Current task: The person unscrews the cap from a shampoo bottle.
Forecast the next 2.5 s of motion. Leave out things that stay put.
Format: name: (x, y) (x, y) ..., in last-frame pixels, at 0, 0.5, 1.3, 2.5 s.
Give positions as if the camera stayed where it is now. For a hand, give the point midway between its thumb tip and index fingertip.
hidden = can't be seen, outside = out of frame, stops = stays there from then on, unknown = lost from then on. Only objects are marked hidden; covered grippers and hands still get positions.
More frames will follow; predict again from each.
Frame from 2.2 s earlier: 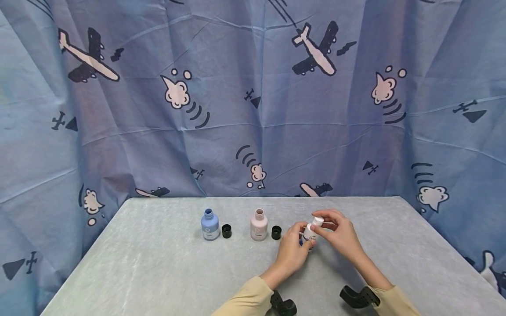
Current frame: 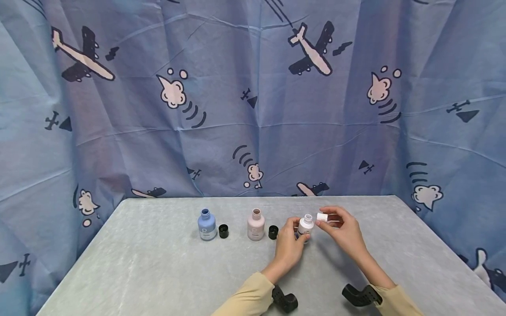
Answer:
white bottle cap: (323, 217) (323, 220) (321, 225) (322, 233)
right hand: (326, 215) (327, 218) (328, 223) (329, 232)

